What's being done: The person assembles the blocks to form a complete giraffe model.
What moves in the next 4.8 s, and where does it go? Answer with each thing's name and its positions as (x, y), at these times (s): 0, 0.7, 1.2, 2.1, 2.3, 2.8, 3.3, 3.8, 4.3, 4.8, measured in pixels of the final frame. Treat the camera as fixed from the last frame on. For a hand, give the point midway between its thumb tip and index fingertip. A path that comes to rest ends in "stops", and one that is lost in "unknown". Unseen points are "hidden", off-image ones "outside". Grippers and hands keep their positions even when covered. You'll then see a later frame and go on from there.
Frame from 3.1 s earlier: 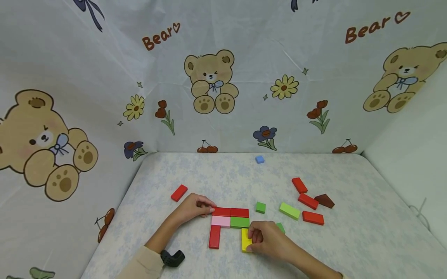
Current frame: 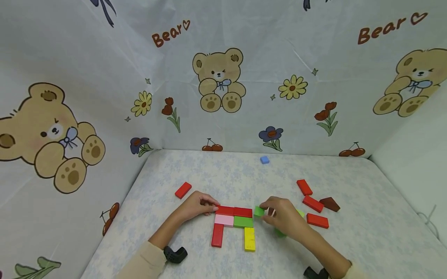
small green square block: (259, 212) (235, 244) (224, 258) (219, 253) stops
right hand: (262, 215) (237, 248) (228, 262) (224, 261) (224, 261) (222, 262) (224, 256) (262, 230) (283, 224) (287, 233)

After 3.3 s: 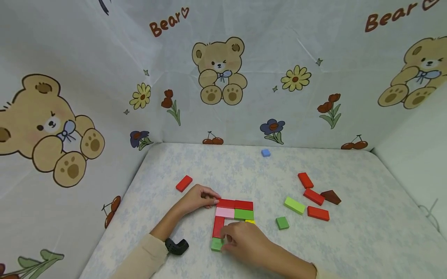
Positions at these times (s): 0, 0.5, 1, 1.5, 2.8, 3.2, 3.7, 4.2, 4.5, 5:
small green square block: (282, 223) (282, 223) (282, 223) (283, 223) (258, 244) (255, 252) (253, 251) stops
right hand: (225, 248) (263, 223) (284, 216) (287, 225) (264, 249) (261, 258) stops

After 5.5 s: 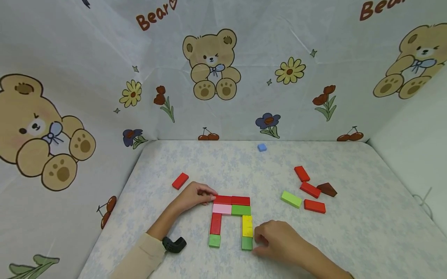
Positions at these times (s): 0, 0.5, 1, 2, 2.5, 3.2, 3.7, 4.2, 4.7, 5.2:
lime green rectangular block: (292, 199) (292, 199) (290, 198) (286, 201) (283, 202) (276, 200) (264, 200) (256, 200) stops
right hand: (258, 250) (289, 200) (293, 202) (291, 204) (289, 205) (281, 205) (269, 204) (261, 203) (261, 204) (267, 192)

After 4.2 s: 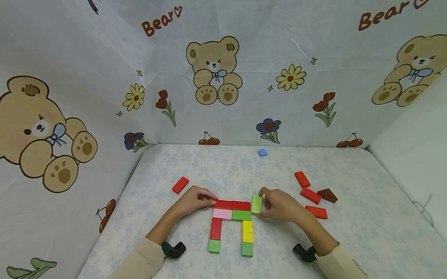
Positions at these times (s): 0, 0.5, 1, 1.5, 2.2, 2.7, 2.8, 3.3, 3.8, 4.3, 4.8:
red rectangular block: (302, 179) (302, 179) (302, 179) (302, 179) (302, 179) (302, 179) (302, 179) (296, 181) (296, 181) (295, 183) (291, 184)
right hand: (262, 208) (261, 209) (267, 197) (292, 177) (305, 179) (304, 182) (303, 182) (300, 183) (299, 183) (297, 184) (295, 185)

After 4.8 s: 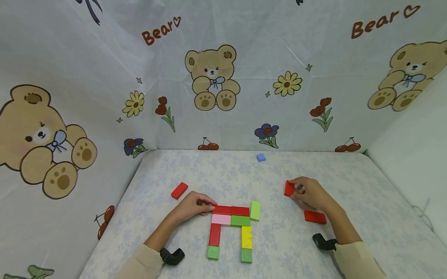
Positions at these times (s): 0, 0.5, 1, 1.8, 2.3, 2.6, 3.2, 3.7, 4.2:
red rectangular block: (289, 188) (282, 185) (270, 185) (260, 192) stops
right hand: (294, 190) (288, 187) (275, 188) (264, 194) (267, 190) (264, 190) (262, 192) (262, 192) (272, 181)

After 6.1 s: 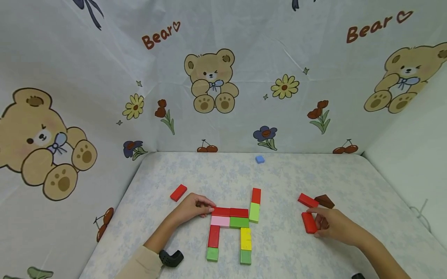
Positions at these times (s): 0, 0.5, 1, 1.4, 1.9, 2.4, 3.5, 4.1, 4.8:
red rectangular block: (309, 222) (302, 215) (290, 206) (280, 197) (270, 184) (266, 180) (259, 181) stops
right hand: (312, 226) (307, 218) (295, 209) (285, 200) (275, 186) (270, 182) (264, 179) (262, 181) (270, 180)

